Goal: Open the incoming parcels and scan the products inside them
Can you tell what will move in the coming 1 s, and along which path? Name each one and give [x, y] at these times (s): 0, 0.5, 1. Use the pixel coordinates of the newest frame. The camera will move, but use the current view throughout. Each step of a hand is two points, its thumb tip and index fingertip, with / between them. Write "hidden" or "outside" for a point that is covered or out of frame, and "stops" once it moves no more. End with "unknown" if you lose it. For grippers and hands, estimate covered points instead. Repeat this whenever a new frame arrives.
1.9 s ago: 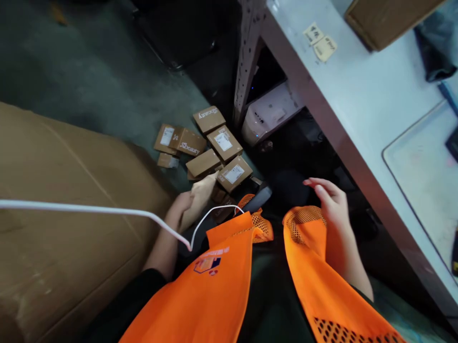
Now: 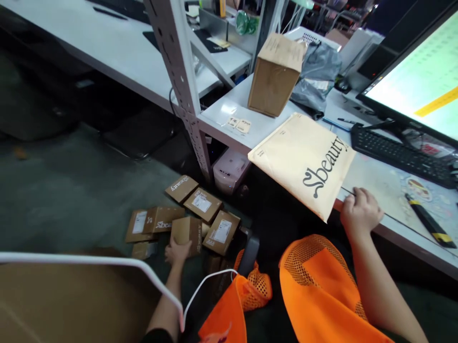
brown Sbeauty cardboard box: [187, 234] [232, 103] [268, 105]
left hand: [190, 239]/[172, 236] [204, 123]/[185, 94] [240, 101]/[244, 81]

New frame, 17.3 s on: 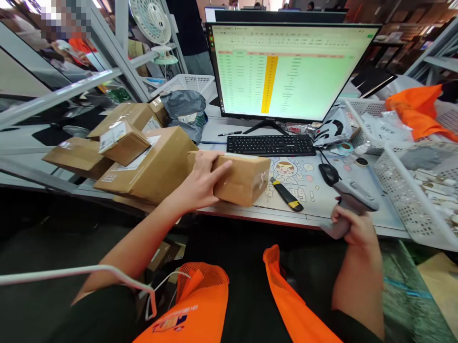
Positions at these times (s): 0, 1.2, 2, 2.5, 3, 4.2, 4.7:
taped Sbeauty cardboard box with shipping label: [235, 177] [241, 198] [224, 174] [231, 178] [232, 162] [233, 169] [233, 169]
gray handheld barcode scanner: [352, 202] hidden [361, 197] stops
black and yellow utility knife: [287, 194] [287, 194] [287, 194] [282, 192] [296, 178] [274, 203] [271, 201]
left hand: [223, 193]/[230, 163] [227, 210]/[258, 193] [202, 194]/[210, 177] [207, 185]/[208, 170] [220, 182]/[207, 162] [247, 197]/[239, 175] [247, 197]/[238, 173]

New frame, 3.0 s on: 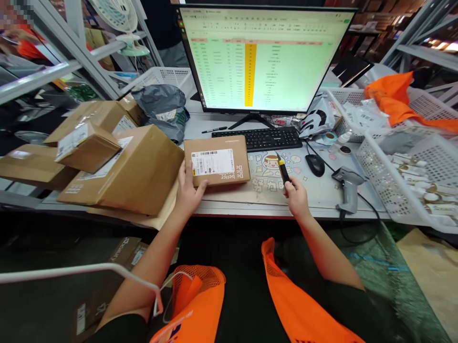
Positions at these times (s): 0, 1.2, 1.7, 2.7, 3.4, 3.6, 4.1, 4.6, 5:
taped Sbeauty cardboard box with shipping label: [217, 160] [218, 168] [217, 167] [203, 162] [217, 181] [217, 178] [216, 176] [218, 176] [225, 178]
black and yellow utility knife: [283, 171] [262, 200] [260, 199] [293, 177] [260, 199] [257, 221] [251, 216] [299, 182] [281, 204]
left hand: [206, 182]/[190, 162] [235, 195]/[224, 173] [235, 195]/[222, 171] [204, 186]/[196, 173] [193, 180]/[200, 172] [226, 216]/[215, 189] [223, 210]/[217, 186] [233, 207]/[223, 186] [228, 197]/[217, 170]
right hand: [285, 181]/[280, 178] [266, 208]/[261, 191] [265, 206]/[261, 191] [289, 181]/[288, 174] [260, 212]/[257, 199] [261, 230]/[257, 212] [256, 226]/[253, 206] [301, 192]/[304, 177] [285, 214]/[282, 194]

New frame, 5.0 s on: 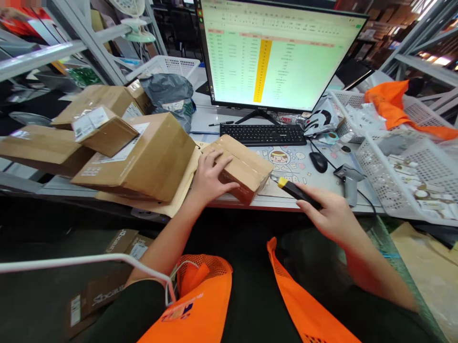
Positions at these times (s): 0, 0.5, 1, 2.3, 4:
taped Sbeauty cardboard box with shipping label: [239, 168] [252, 170] [245, 168] [235, 156] [226, 175]
black and yellow utility knife: [295, 191] [276, 174] [306, 176] [295, 176] [295, 176]
left hand: [242, 185]/[231, 159] [267, 184]/[251, 171] [239, 158]/[242, 155] [247, 184]/[241, 181] [191, 142]/[191, 135]
right hand: [299, 200]/[295, 184] [280, 181]/[281, 173] [305, 181]/[309, 175] [236, 186]/[238, 168] [249, 215]/[262, 194]

